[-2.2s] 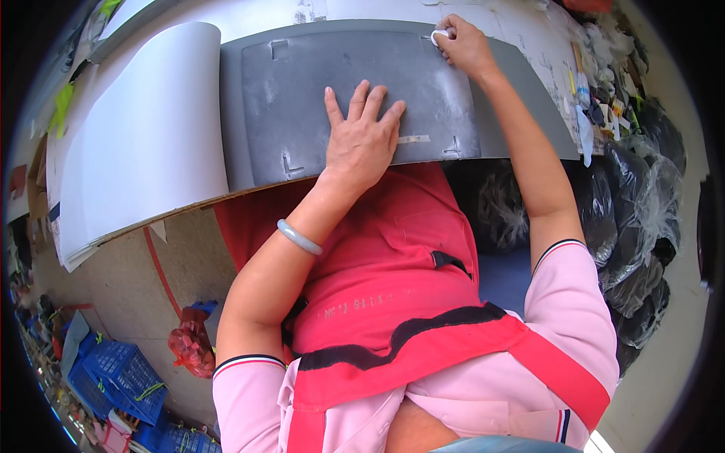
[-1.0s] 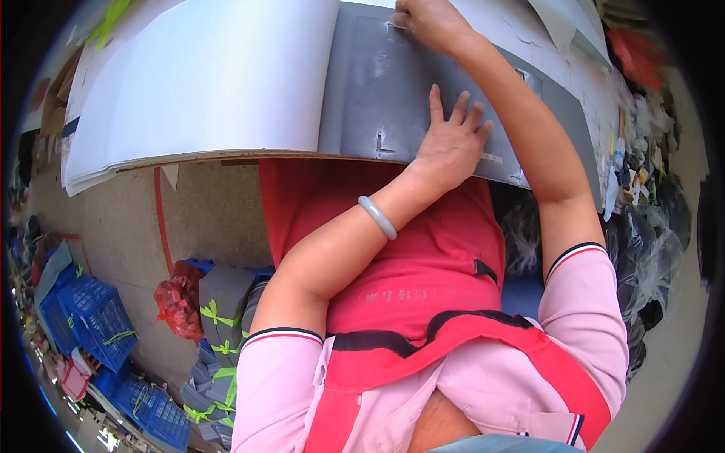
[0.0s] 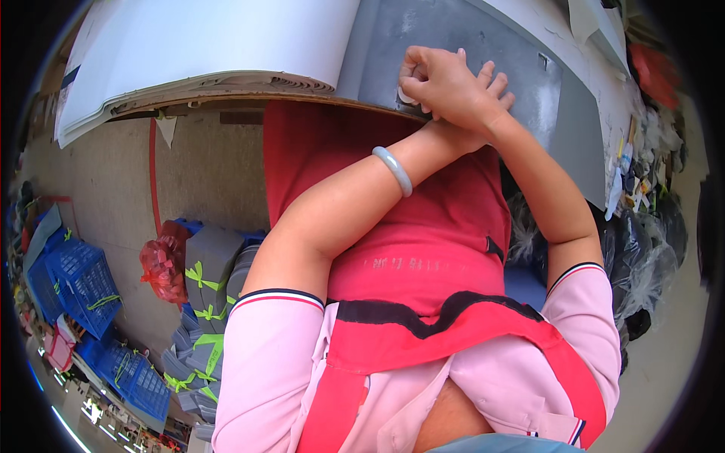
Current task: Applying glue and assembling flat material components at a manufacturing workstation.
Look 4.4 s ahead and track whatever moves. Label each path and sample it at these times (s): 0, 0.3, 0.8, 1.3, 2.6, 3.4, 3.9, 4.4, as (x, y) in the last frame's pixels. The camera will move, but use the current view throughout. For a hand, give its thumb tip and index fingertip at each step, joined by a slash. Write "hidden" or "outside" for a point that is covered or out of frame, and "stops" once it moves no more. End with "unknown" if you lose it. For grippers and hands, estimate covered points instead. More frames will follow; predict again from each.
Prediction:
dark gray slotted template: (459, 45) (459, 45) (459, 45) (459, 45) (575, 75) (576, 106) (550, 88) (557, 81)
white tailor's chalk: (406, 95) (401, 89) (402, 92) (553, 93) hidden hidden hidden (634, 145)
gray sheet with white backing: (578, 130) (578, 130) (578, 130) (578, 130) (495, 85) (501, 86) (495, 90) (488, 85)
left hand: (503, 119)/(508, 92) (497, 119)/(505, 93) (498, 117)/(507, 90) (494, 107)/(499, 92) (477, 136)/(480, 125) (477, 131)/(480, 123) (475, 134)/(475, 128) (479, 137)/(496, 134)
right hand: (404, 80)/(410, 82) (402, 87)/(408, 79) (409, 96)/(417, 88) (550, 91)/(551, 93) (668, 150)/(666, 135) (649, 156)/(642, 137) (638, 144)/(633, 126) (632, 149)/(627, 135)

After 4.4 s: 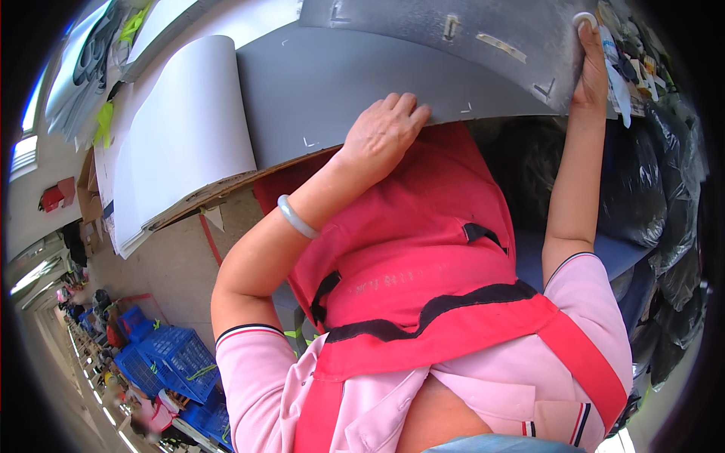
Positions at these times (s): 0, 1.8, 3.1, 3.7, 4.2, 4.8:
dark gray slotted template: (453, 18) (498, 42) (461, 26) (367, 66) (370, 75) (375, 72)
white tailor's chalk: (585, 20) (558, 50) (560, 49) (495, 26) (472, 29) (473, 27)
gray sheet with white backing: (379, 77) (338, 16) (205, 121) (186, 132) stops
right hand: (584, 26)/(573, 16) (556, 47)/(542, 36) (551, 45)/(541, 37) (492, 31)/(489, 26) (467, 33)/(471, 36) (471, 31)/(475, 32)

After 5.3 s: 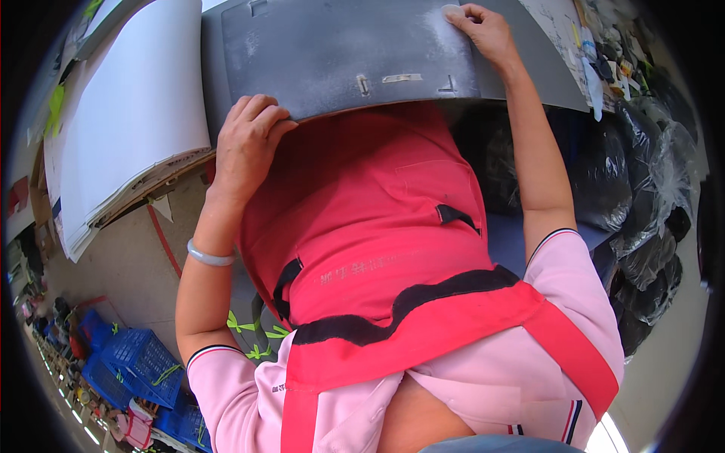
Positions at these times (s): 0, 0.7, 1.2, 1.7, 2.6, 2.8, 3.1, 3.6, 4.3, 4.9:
white tailor's chalk: (452, 12) (456, 12) (477, 15) (452, 82) (466, 66) (457, 12) outside outside outside outside
left hand: (290, 121)/(284, 112) (327, 102)/(318, 92) (388, 54)/(385, 49) (382, 50)/(384, 36) (381, 50)/(383, 34) (384, 53)/(387, 33) (384, 57)/(387, 36) unknown
right hand: (453, 18)/(462, 22) (449, 15)/(457, 17) (474, 15)/(469, 19) (454, 84)/(453, 81) (461, 64)/(463, 61) (451, 16)/(453, 16) outside outside outside outside

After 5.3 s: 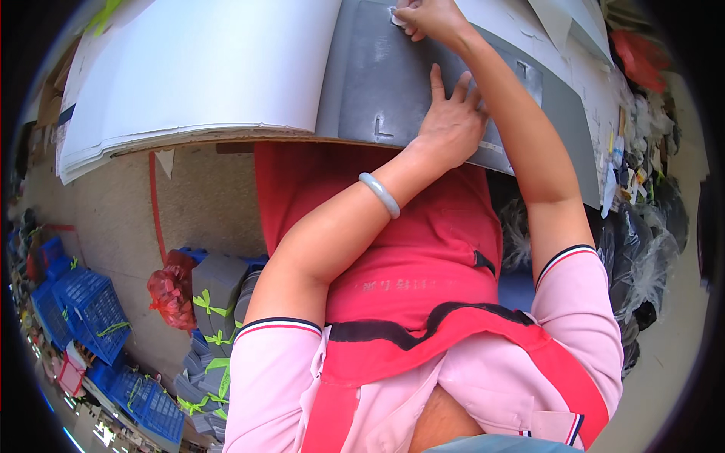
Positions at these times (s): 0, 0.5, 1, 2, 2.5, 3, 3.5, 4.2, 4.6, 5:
dark gray slotted template: (431, 77) (431, 77) (431, 77) (441, 76) (440, 55) (441, 59) (450, 63) (436, 60) (495, 52) (444, 81)
white tailor's chalk: (398, 17) (384, 123) (381, 122) (539, 96) (534, 79) (534, 81) (541, 89) (531, 79) (587, 105) (558, 124)
gray sheet with white backing: (564, 125) (564, 125) (564, 125) (564, 125) (452, 139) (453, 139) (460, 141) (455, 140) (429, 108) (595, 166)
left hand: (482, 120)/(483, 99) (484, 124)/(487, 98) (482, 119)/(484, 98) (475, 112)/(481, 96) (434, 150)/(439, 134) (434, 146)/(432, 137) (437, 145)/(434, 137) (415, 141)/(434, 134) (514, 166)/(517, 163) (519, 95)/(511, 89)
right hand: (398, 11)/(401, 14) (383, 110)/(384, 108) (381, 125)/(381, 113) (539, 92)/(535, 93) (535, 80)/(528, 79) (534, 83)/(526, 80) (546, 91)/(539, 92) (531, 79)/(525, 80) (586, 109)/(575, 98) (560, 125)/(552, 116)

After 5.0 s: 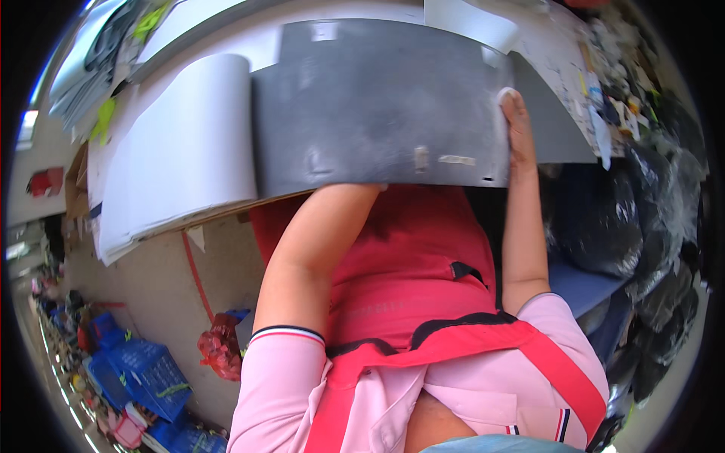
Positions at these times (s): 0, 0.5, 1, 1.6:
dark gray slotted template: (391, 104) (418, 95) (407, 100) (376, 110)
white tailor's chalk: (506, 96) (514, 94) (500, 88) (473, 77)
gray sheet with white backing: (544, 119) (180, 129) (195, 145) (189, 150)
left hand: (419, 91)/(413, 89) (100, 178)/(106, 185) (121, 222)/(111, 224) (337, 176)/(330, 160)
right hand: (507, 97)/(499, 91) (514, 94)/(501, 85) (492, 87)/(487, 87) (467, 77)/(470, 81)

